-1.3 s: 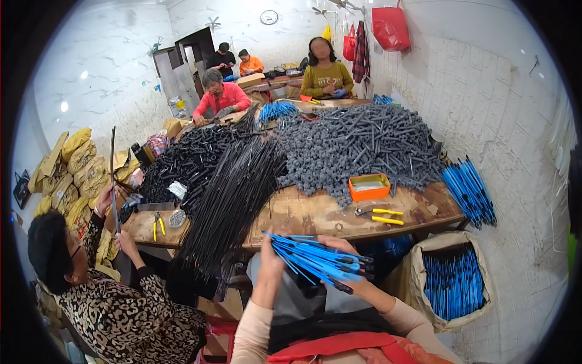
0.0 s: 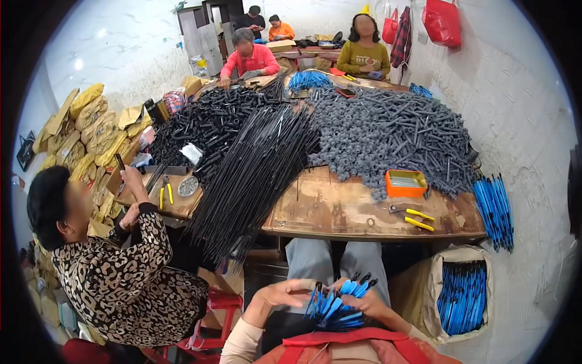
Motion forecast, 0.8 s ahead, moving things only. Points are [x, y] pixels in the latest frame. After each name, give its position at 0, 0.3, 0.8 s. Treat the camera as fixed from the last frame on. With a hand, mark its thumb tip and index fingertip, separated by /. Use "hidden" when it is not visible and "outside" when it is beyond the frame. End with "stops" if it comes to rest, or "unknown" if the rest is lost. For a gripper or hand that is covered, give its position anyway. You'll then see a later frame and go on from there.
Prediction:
bundle of blue umbrella ribs with black tips: [336, 305] [341, 292] [347, 295]
left hand: [309, 311]/[324, 297] [333, 280]/[332, 273] [342, 292]/[347, 286]
right hand: [338, 303]/[329, 296] [345, 286]/[338, 278] [351, 291]/[348, 273]

